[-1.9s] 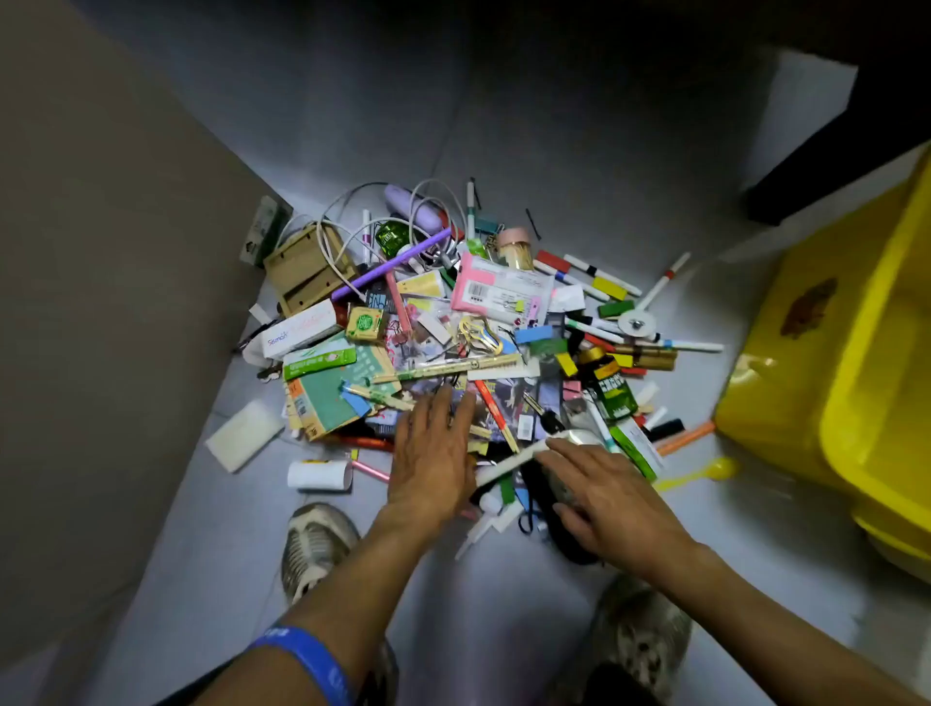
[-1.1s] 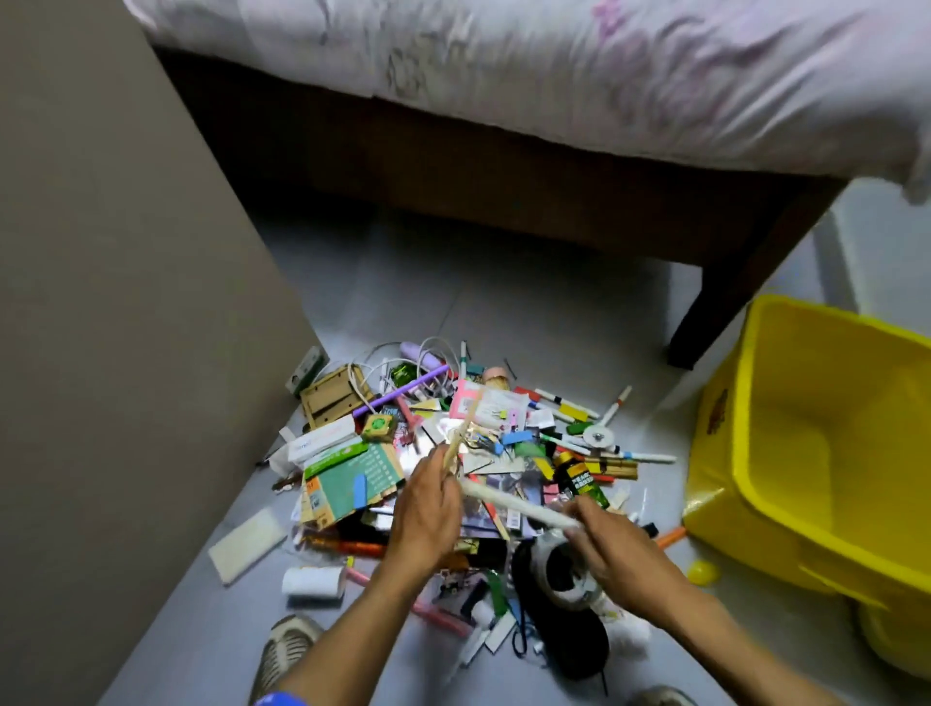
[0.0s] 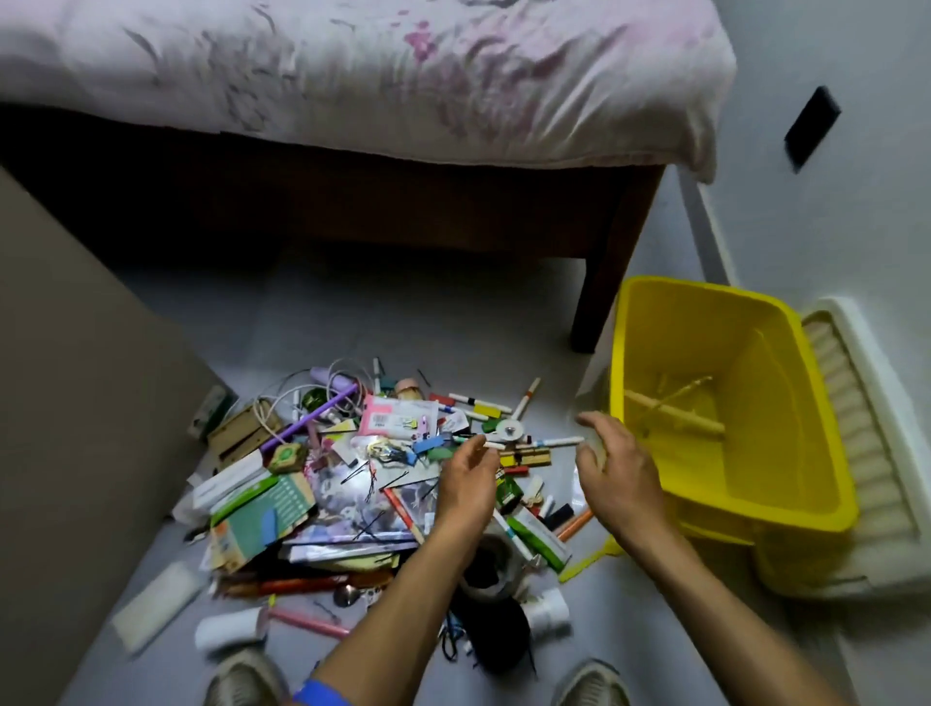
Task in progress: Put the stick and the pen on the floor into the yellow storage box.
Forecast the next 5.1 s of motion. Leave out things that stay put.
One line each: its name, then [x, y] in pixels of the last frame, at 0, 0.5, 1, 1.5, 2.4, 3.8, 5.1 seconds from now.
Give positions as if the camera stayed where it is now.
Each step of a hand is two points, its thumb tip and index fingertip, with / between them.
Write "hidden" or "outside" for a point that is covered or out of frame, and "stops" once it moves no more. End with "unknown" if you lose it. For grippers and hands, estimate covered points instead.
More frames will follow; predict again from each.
red wrapped chopsticks: [402, 512] [402, 512] [402, 506] [423, 500] [647, 400] hidden hidden
green and white packet with pen: [535, 540] [535, 540] [518, 526] [516, 512] [685, 423] hidden hidden
bunch of white markers with colored bands: [525, 399] [525, 399] [525, 399] [525, 399] [525, 399] hidden [481, 397]
left hand: [491, 453]/[487, 437] [422, 522]/[401, 517] [412, 553]/[422, 544] [431, 564]/[439, 544] [628, 397]/[653, 412] [474, 441]/[475, 430] [466, 454]/[468, 439]
right hand: [577, 448]/[572, 421] [520, 531]/[526, 506] [504, 542]/[516, 518] [499, 522]/[495, 501] [684, 399]/[670, 389] [525, 432]/[523, 420] [469, 392]/[477, 400]

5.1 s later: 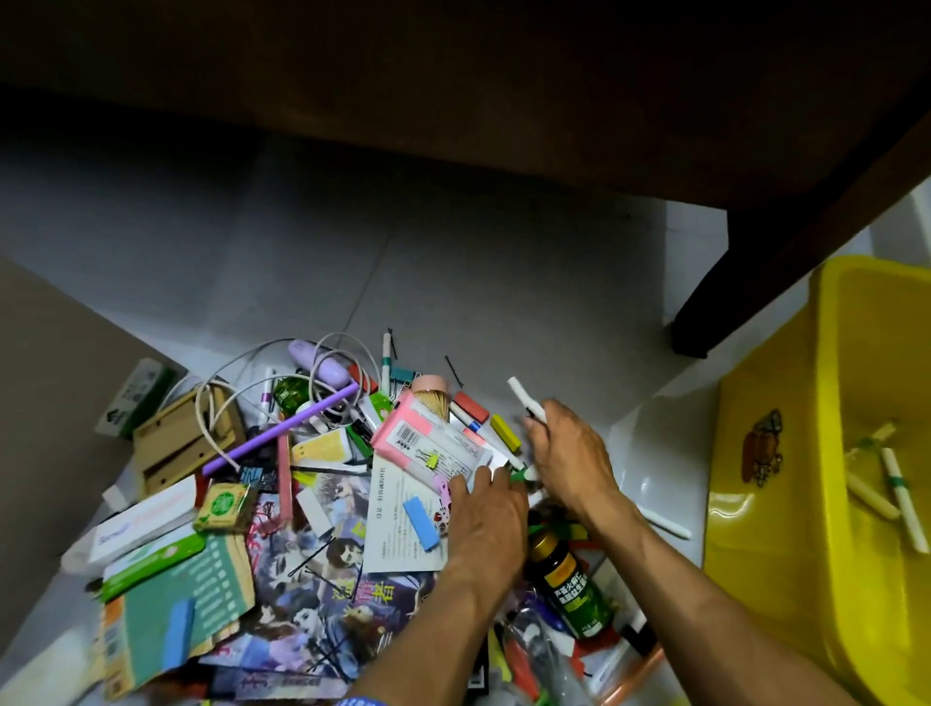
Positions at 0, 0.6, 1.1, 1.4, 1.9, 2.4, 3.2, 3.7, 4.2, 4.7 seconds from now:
pair of white markers: hidden [561, 490] [474, 438] [520, 442] [818, 477] [818, 507] [818, 549] [818, 549] [818, 549] hidden
bunch of white markers with colored bands: [529, 403] [629, 482] [597, 471] [589, 470] [888, 527] [886, 513] stops
orange wrapped straw with white pen: [633, 677] [633, 677] [633, 677] [633, 677] [633, 677] [633, 677] [633, 677] [672, 665] [591, 582] outside
left hand: [510, 509]/[514, 480] [548, 511]/[545, 492] [486, 486]/[502, 487] [548, 481]/[583, 547] outside [677, 546]/[704, 540] [623, 699]/[619, 647] outside/[622, 689] [533, 705]/outside outside
right hand: [524, 415]/[535, 429] [644, 526]/[650, 485] [594, 507]/[597, 508] [600, 503]/[564, 505] outside [928, 631]/[872, 578] outside/[700, 673] outside outside outside

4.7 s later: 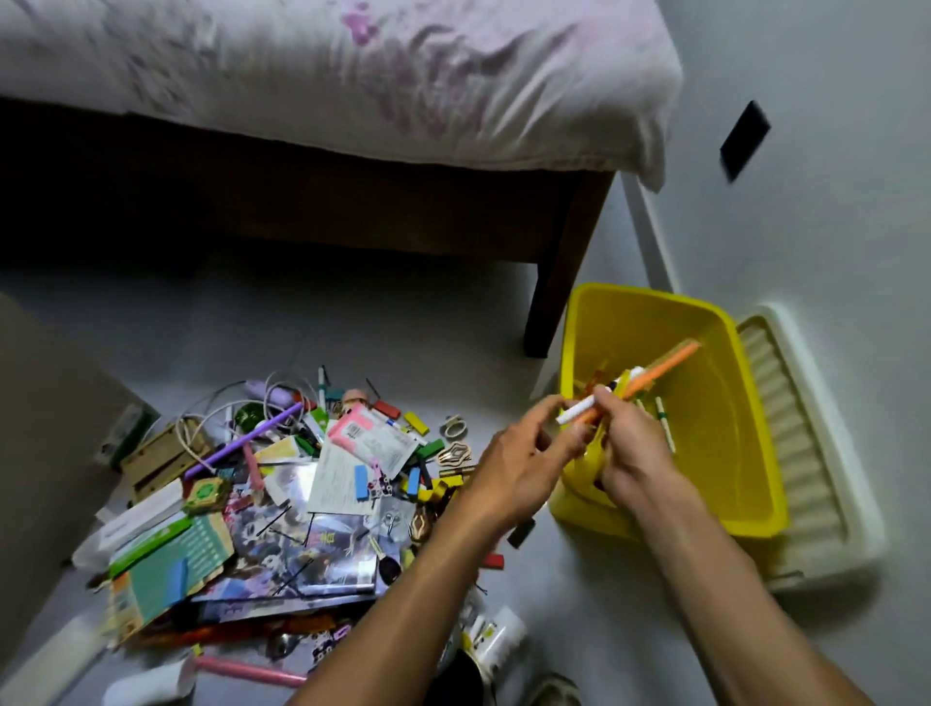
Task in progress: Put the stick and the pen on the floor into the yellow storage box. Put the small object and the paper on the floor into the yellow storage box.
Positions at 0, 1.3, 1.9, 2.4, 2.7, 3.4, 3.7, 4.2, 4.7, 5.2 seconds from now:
orange wrapped straw with white pen: [633, 383] [629, 470] [629, 470] [629, 470] [629, 470] [629, 470] [629, 470] [629, 470] hidden hidden
black-headed key: [387, 566] hidden [385, 532] [562, 433] [583, 453] [626, 495] [626, 495] [626, 495] hidden hidden
clear plastic adhesive hook: [387, 517] [392, 524] [444, 484] [644, 406] hidden hidden hidden hidden hidden hidden
pink packet with white paper card: [372, 441] [372, 441] [372, 441] [372, 441] [372, 441] [372, 441] [372, 450] [400, 434] [625, 420] [602, 448]
left hand: [570, 423]/[563, 405] [375, 547]/[373, 522] [378, 511]/[376, 494] [575, 392]/[584, 397] [521, 381]/[547, 400] [370, 469]/[321, 440] [363, 476]/[325, 436] [402, 440]/[410, 426] [529, 374]/[513, 351] [422, 613]/[422, 582]
right hand: [597, 386]/[585, 397] [400, 541]/[398, 505] [446, 492]/[438, 492] [641, 411]/[631, 407] [619, 414]/[612, 405] [395, 462]/[406, 426] [366, 475]/[385, 426] [400, 437]/[415, 414] [616, 407]/[637, 382] [468, 551]/[470, 488]

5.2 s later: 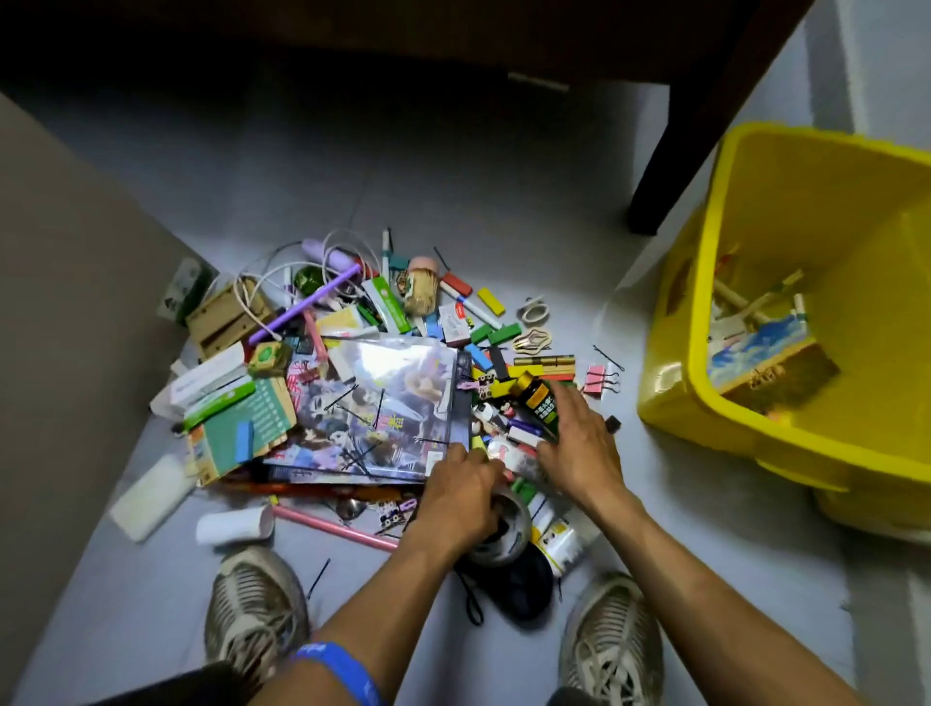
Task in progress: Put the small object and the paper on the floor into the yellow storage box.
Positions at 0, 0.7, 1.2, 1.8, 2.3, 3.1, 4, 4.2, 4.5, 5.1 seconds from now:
roll of clear tape: [498, 527] [645, 333] [742, 382] [742, 382] [742, 382] [742, 382] [742, 382] [742, 382] hidden hidden
green bottle with gold cap: [538, 402] [774, 337] [800, 377] [800, 377] [800, 377] [800, 377] [800, 377] [800, 377] [800, 377] hidden
black eye mask: [515, 582] [515, 582] [515, 582] [513, 534] [845, 296] hidden [739, 312] hidden hidden hidden
white pill bottle: [566, 540] [566, 540] [566, 540] [568, 501] [834, 303] [779, 301] [779, 301] [779, 301] [779, 301] hidden
stack of comic magazines: [375, 409] [375, 409] [375, 409] [375, 409] [375, 409] [377, 410] [499, 332] [535, 326] [680, 336] [788, 313]
left hand: [493, 503]/[492, 473] [641, 318]/[658, 308] [552, 427]/[556, 411] [496, 493]/[509, 486] [767, 305]/[756, 294] [378, 454]/[377, 442] [445, 418]/[466, 428] [474, 356]/[517, 329] [591, 311]/[625, 327] [560, 354]/[581, 359]
right hand: [545, 449]/[552, 383] [813, 362]/[905, 331] [646, 467]/[638, 432] [553, 508]/[569, 473] [841, 348]/[899, 308] [439, 421]/[464, 413] [571, 340]/[583, 308] [650, 373]/[666, 337] [773, 400]/[780, 368] [797, 363]/[812, 345]

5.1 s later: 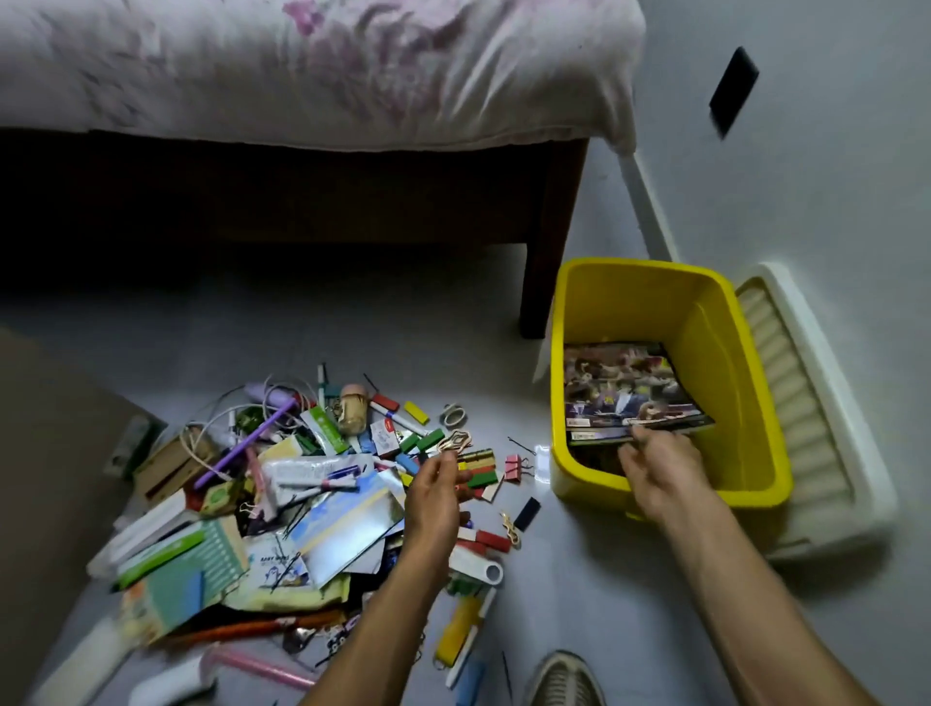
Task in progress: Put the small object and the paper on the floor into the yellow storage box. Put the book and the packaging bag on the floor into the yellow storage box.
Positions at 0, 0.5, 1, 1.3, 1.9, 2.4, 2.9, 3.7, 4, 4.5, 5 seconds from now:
landscape postcard with papers: [346, 527] [346, 527] [369, 514] [362, 485] [426, 459] [576, 378] [595, 370] stops
gold pens with colored blocks: [474, 460] [474, 460] [486, 460] [494, 460] [516, 461] [607, 418] hidden hidden hidden hidden hidden
wet wipes pack with bundled packets and pens: [284, 578] [284, 578] [284, 578] [284, 578] [284, 578] [284, 578] [284, 578] [318, 559] [337, 548] [354, 526] [358, 541]
purple wrapped straw: hidden hidden hidden hidden hidden hidden hidden [300, 512] [355, 528] [370, 527] [369, 539]
left hand: [449, 452]/[467, 453] [379, 517]/[368, 496] [370, 524]/[360, 497] [337, 474]/[339, 470] [392, 440]/[403, 427] [556, 349]/[560, 358] [368, 503]/[377, 501] [302, 562]/[282, 575] [318, 553]/[309, 552] [339, 515]/[316, 524] [359, 543]/[309, 524]
right hand: [626, 429]/[639, 413] [432, 524]/[426, 497] [446, 501]/[442, 452] [444, 507]/[441, 487] [529, 430]/[505, 436] [681, 354]/[651, 362] [408, 474]/[393, 479] [298, 556]/[327, 509] [321, 545]/[325, 518] [355, 514]/[361, 497] [360, 529]/[371, 520]

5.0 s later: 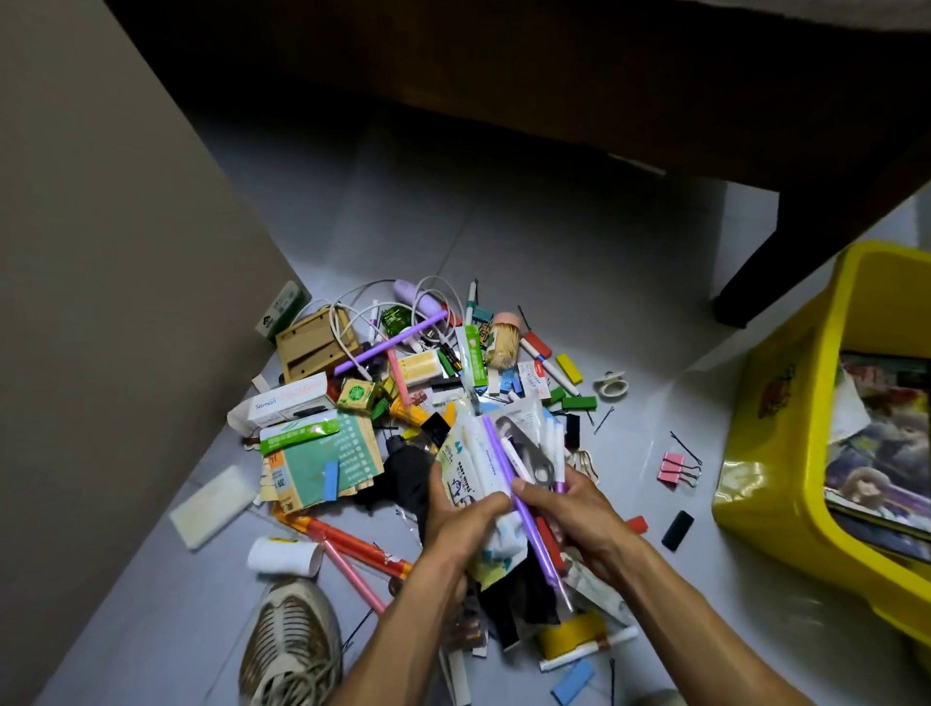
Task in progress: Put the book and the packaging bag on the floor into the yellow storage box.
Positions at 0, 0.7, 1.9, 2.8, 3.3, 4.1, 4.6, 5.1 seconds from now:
wet wipes pack with bundled packets and pens: [495, 492] [547, 476] outside [850, 450] hidden hidden hidden hidden
purple wrapped straw: [521, 502] hidden [556, 466] [430, 461] [368, 468] [367, 455] [367, 455] hidden
packaged black eye mask: hidden hidden hidden [488, 551] [493, 505] [518, 458] [482, 491] [484, 444]
packaged black eye mask: hidden hidden hidden [387, 486] [387, 486] [428, 458] [418, 497] [387, 464]
left hand: [512, 503]/[446, 454] [519, 489]/[468, 421] outside/[922, 356] [449, 512]/[433, 491] [399, 519]/[370, 482] [443, 469]/[448, 466] [470, 494]/[464, 474] [392, 455]/[386, 456]
right hand: [510, 485]/[516, 476] [624, 454]/[619, 437] outside [484, 532]/[494, 492] [486, 497]/[490, 479] [501, 473]/[498, 465] [477, 481]/[474, 453] [494, 479]/[517, 454]

